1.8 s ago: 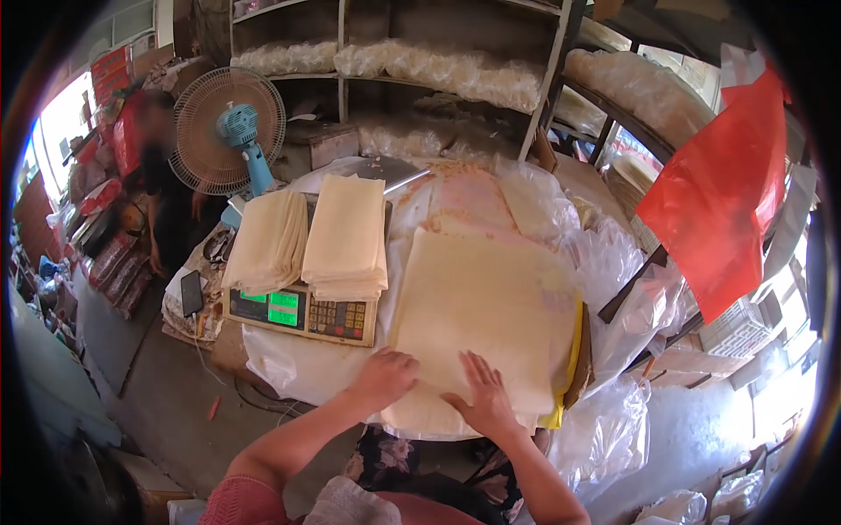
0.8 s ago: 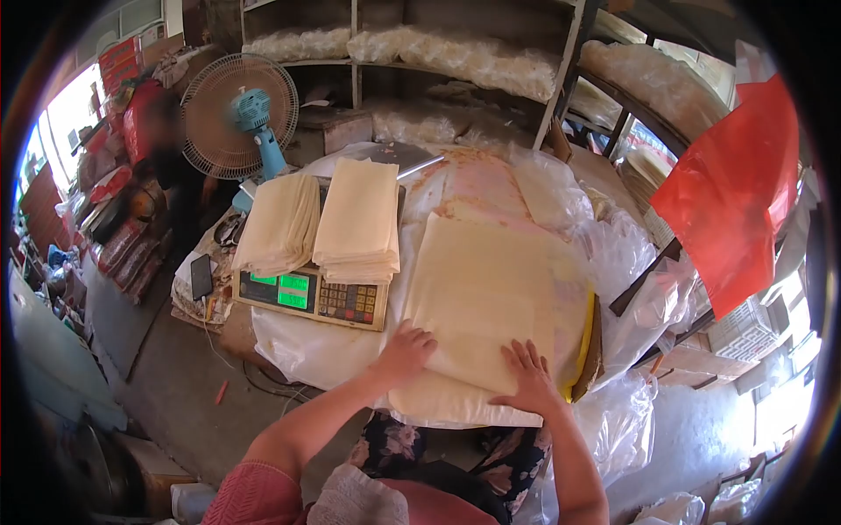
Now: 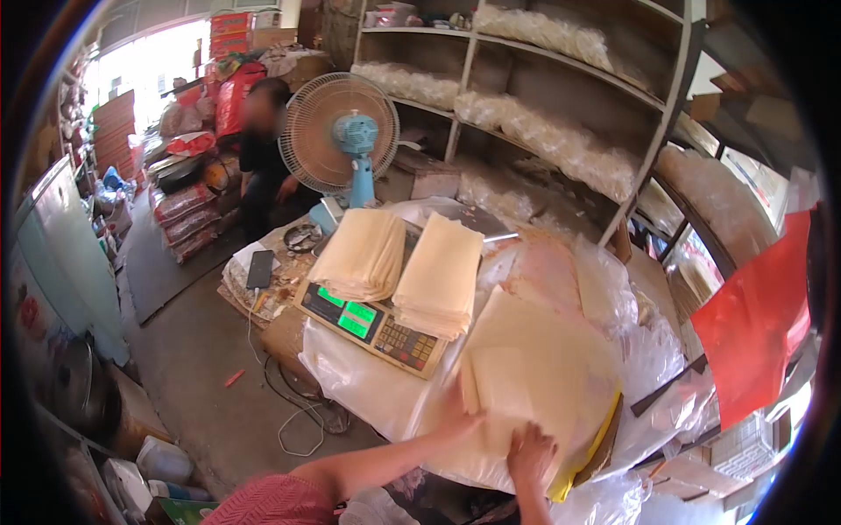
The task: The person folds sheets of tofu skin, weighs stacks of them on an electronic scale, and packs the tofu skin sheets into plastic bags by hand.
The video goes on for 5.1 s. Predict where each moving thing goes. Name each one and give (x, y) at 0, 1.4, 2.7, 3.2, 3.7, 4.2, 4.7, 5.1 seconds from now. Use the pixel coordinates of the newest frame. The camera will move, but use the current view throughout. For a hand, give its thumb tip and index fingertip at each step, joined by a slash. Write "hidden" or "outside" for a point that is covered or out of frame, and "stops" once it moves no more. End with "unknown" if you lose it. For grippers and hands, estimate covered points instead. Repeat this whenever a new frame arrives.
tofu skin sheet: (510, 374) (361, 240) (447, 238) (450, 260) stops
left hand: (484, 409)/(470, 373) (352, 242)/(327, 232) (444, 236)/(436, 213) (416, 274)/(419, 246) (418, 429)/(431, 425) (421, 486)/(430, 486) (429, 473)/(438, 467) (437, 441)/(429, 420)
right hand: (513, 438)/(530, 421) (515, 443)/(529, 424) (516, 444)/(530, 426) (515, 442)/(527, 426) (454, 465)/(456, 457) (452, 465)/(456, 457) (462, 455)/(469, 453) (463, 453)/(471, 454)

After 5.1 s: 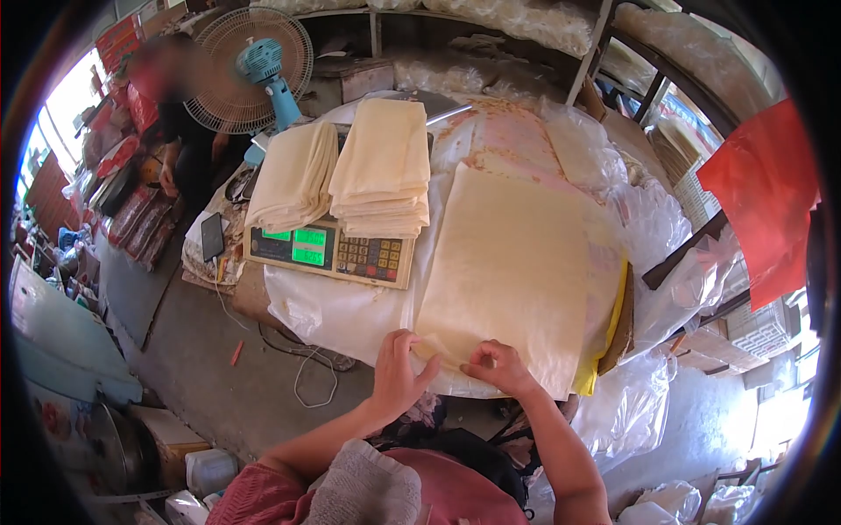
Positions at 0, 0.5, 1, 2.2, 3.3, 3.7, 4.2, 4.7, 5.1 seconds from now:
tofu skin sheet: (505, 277) (508, 273) (506, 274) (518, 280) (513, 257) (515, 280) (514, 269) (521, 258) (524, 256)
left hand: (433, 361)/(416, 340) (458, 369)/(460, 354) (447, 365)/(442, 359) (438, 353)/(444, 328) (441, 325)/(450, 301) (444, 303)/(418, 262) (467, 338)/(468, 301) (460, 310)/(453, 286) (486, 296)/(476, 262)
right hand: (468, 366)/(477, 365) (477, 356)/(482, 352) (470, 360)/(482, 359) (497, 390)/(499, 381) (520, 327)/(528, 301) (543, 358)/(530, 333) (541, 342)/(557, 323) (556, 349)/(558, 340) (548, 308)/(561, 285)

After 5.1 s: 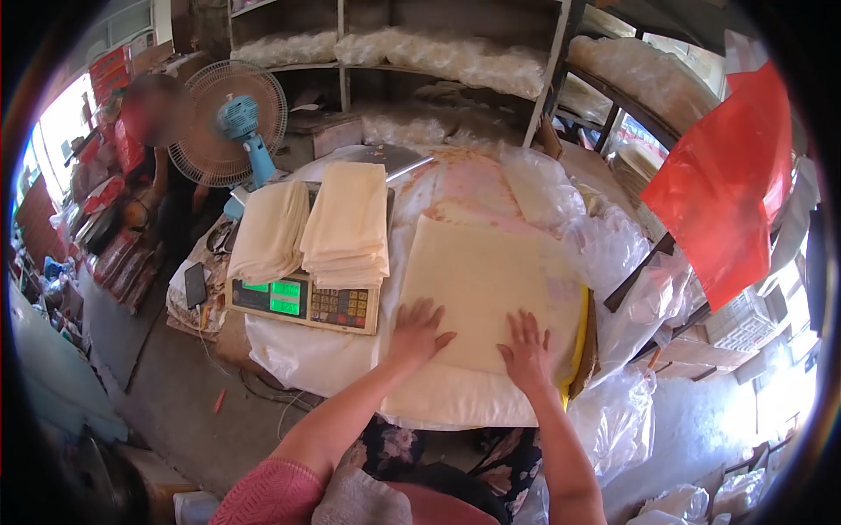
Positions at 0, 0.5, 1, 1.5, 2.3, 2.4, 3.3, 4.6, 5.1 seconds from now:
smaller stack of folded tofu skin: (269, 232) (269, 232) (269, 232) (269, 235) (243, 206) (247, 211) (236, 226) (251, 207) (261, 229)
tofu skin sheet: (481, 297) (453, 286) (267, 222) (270, 219) (239, 196) (242, 200) (345, 181) (350, 199) (350, 199)
left hand: (450, 336)/(438, 306) (423, 336)/(412, 286) (278, 209)/(257, 191) (257, 238)/(258, 239) (217, 209)/(227, 207) (222, 216)/(231, 215) (326, 177)/(321, 155) (235, 213)/(239, 213) (241, 241)/(230, 233)
right hand: (508, 342)/(518, 320) (480, 373)/(491, 352) (488, 373)/(496, 350) unknown

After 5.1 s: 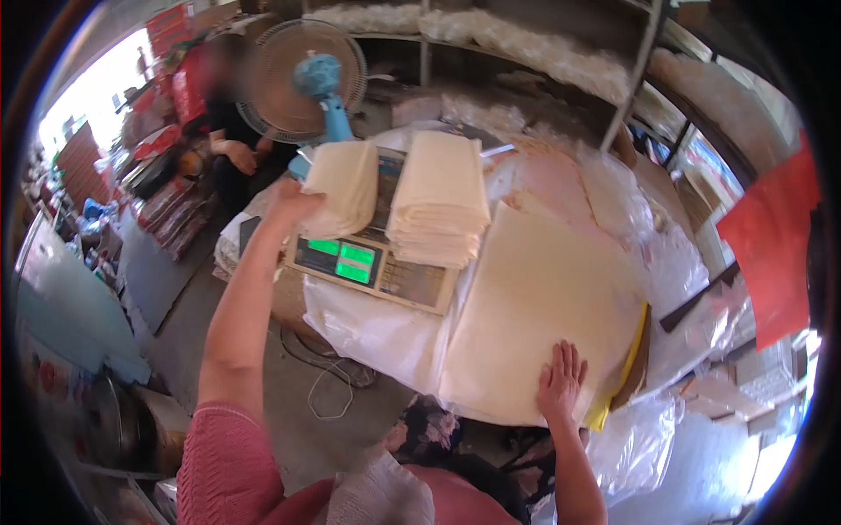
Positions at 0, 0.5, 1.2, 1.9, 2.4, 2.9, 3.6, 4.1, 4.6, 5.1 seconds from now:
tofu skin sheet: (532, 315) (532, 315) (644, 271) (686, 207) hidden hidden hidden hidden hidden hidden
tofu skin sheet: hidden hidden (566, 320) (566, 320) (565, 325) (568, 320) (560, 304) (558, 323) (546, 305) (554, 292)
left hand: (315, 198)/(303, 189) (415, 335)/(426, 323) (475, 398)/(483, 378) (537, 412)/(561, 378) (480, 397)/(490, 382) (506, 310)/(499, 294) (492, 359)/(502, 334) (478, 336)/(465, 295) (495, 364)/(498, 325) (488, 335)/(481, 318)
right hand: (549, 370)/(560, 349) (473, 404)/(472, 390) (674, 268)/(675, 266) (722, 255)/(723, 239) (546, 429)/(545, 417) (600, 319)/(603, 316) (551, 352)/(560, 330) (572, 392)/(563, 373) (558, 379)/(568, 372) (572, 381)/(577, 364)

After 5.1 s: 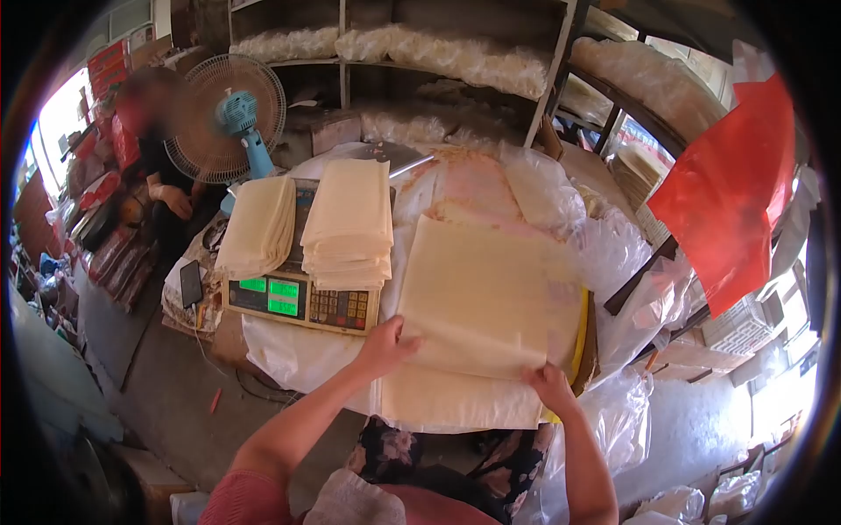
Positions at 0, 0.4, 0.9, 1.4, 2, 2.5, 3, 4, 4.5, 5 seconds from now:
thick stack of folded tofu skin: (348, 227) (348, 227) (348, 227) (348, 222) (476, 296) (485, 322) (501, 296) (471, 303) stops
tofu skin sheet: (476, 299) (475, 302) (452, 331) (334, 196) hidden hidden hidden hidden hidden hidden
left hand: (421, 350)/(412, 334) (450, 343)/(439, 310) (461, 375)/(443, 327) (308, 284)/(321, 279) (445, 331)/(441, 307) (454, 318)/(459, 321) (457, 295)/(465, 289) (435, 324)/(443, 314) (493, 313)/(493, 288) unknown
right hand: (515, 382)/(519, 364) (502, 351)/(506, 325) (486, 359)/(499, 325) (355, 202)/(376, 175) (502, 334)/(499, 308) (518, 321)/(500, 321) (536, 309)/(517, 304) (465, 322)/(471, 302) (554, 282)/(558, 269) (581, 277)/(587, 267)

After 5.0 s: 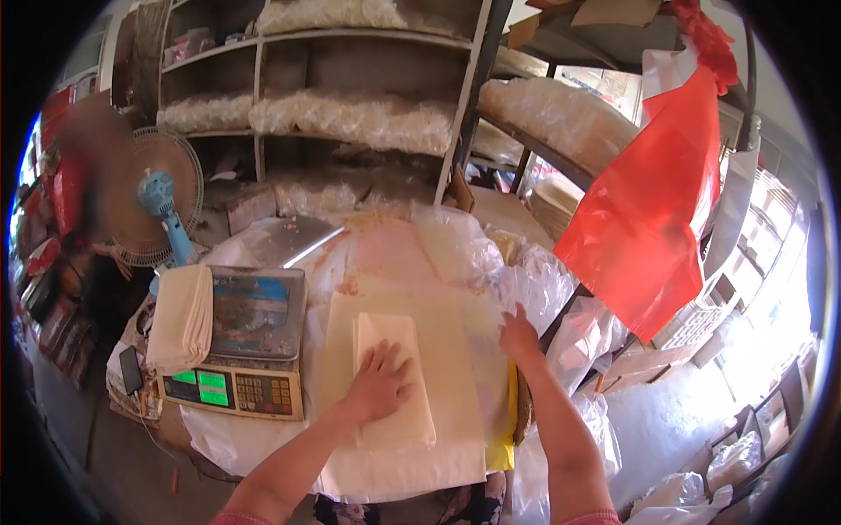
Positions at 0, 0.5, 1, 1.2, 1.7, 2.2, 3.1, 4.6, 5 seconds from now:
thick stack of folded tofu skin: (393, 379) (393, 379) (393, 379) (393, 379) (393, 379) (393, 379) (393, 379) (402, 432) (408, 433)
clear plastic bag: hidden (523, 298) (494, 333) (495, 380) (478, 453) (458, 475) (398, 446) (421, 493) (434, 489)
right hand: (501, 330)/(507, 317) (504, 329)/(506, 316) (522, 334)/(515, 318) (547, 354)/(533, 335) (496, 435)/(499, 414) (494, 441)/(478, 434) (444, 418)/(439, 416) (471, 460)/(446, 455) (473, 458)/(452, 446)

